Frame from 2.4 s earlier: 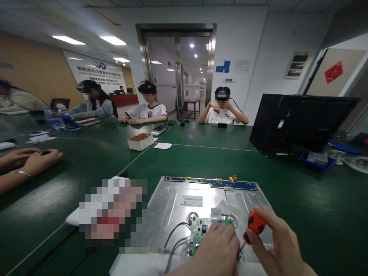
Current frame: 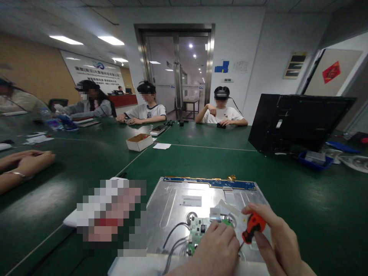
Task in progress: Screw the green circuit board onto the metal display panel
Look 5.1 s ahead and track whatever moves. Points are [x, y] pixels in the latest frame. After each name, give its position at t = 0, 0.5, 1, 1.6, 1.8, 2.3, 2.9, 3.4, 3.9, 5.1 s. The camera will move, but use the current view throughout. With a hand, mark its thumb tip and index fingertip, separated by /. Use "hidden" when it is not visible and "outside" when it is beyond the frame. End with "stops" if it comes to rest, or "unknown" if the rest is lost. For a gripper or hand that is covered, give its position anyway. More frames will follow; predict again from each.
right hand: [253, 234]/[247, 209] [250, 231]/[248, 212] [250, 226]/[248, 212] [253, 228]/[247, 212] [253, 226]/[248, 214] [250, 223]/[246, 204] [250, 222]/[246, 209] [250, 227]/[259, 213] [253, 233]/[246, 208] [250, 230]/[258, 217]

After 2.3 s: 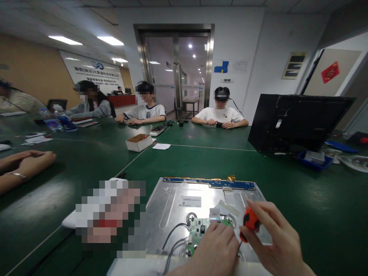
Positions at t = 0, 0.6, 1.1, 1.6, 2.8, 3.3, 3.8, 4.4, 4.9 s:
orange and black screwdriver: [250, 223] [251, 224] [257, 227] [247, 224] [258, 228] [251, 225] [254, 226] [260, 231] [250, 224]
left hand: [240, 252]/[235, 246] [240, 252]/[235, 246] [239, 254]/[234, 248] stops
right hand: [250, 223]/[246, 205] [250, 223]/[246, 210] [250, 228]/[259, 214] [252, 233]/[246, 209] [250, 230]/[258, 218] [252, 229]/[254, 215] [253, 228]/[254, 214] [253, 232]/[263, 220] [254, 229]/[251, 209]

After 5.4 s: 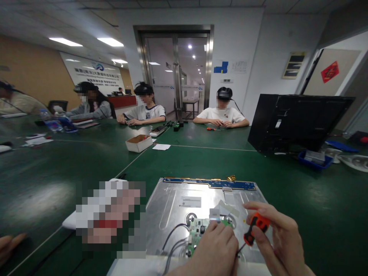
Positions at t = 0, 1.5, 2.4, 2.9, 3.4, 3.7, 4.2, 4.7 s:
right hand: [255, 230]/[256, 214] [250, 234]/[261, 215] [255, 227]/[249, 213] [251, 232]/[258, 214] unknown

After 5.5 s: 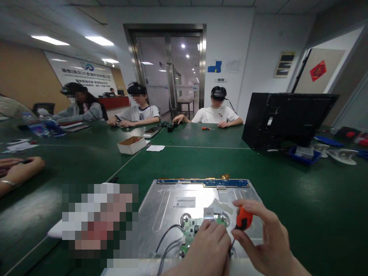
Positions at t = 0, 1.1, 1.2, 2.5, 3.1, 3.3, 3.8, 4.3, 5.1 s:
orange and black screwdriver: [243, 222] [240, 222] [239, 220] [236, 220] [238, 225] [239, 221] [238, 223] [243, 225] [246, 230]
right hand: [241, 227]/[242, 209] [242, 224]/[239, 211] [244, 224]/[238, 208] [245, 225]/[234, 206] [238, 225]/[235, 210] [244, 227]/[241, 207] [240, 226]/[237, 211] [240, 228]/[241, 212] [243, 231]/[245, 217]

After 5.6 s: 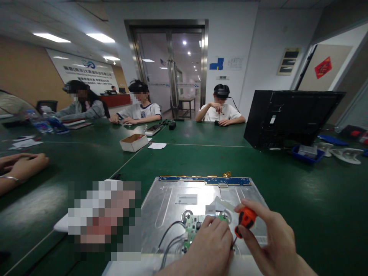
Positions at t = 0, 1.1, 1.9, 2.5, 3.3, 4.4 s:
orange and black screwdriver: [245, 221] [243, 218] [242, 224] [245, 225] [252, 228] [247, 228]
right hand: [246, 225]/[242, 206] [246, 227]/[240, 202] [249, 226]/[242, 214] [247, 227]/[243, 214] [253, 229]/[252, 218] [249, 229]/[246, 218]

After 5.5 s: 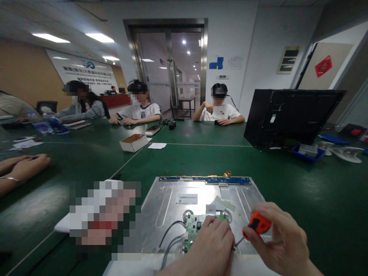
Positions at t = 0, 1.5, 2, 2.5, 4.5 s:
orange and black screwdriver: [257, 225] [266, 244] [261, 243] [277, 217] [305, 191]
metal display panel with green circuit board: [201, 222] [201, 223] [201, 222] [244, 221] [305, 205]
right hand: [248, 227]/[255, 214] [263, 245]/[256, 234] [261, 241]/[254, 237] [268, 210]/[271, 221] [301, 187]/[301, 193]

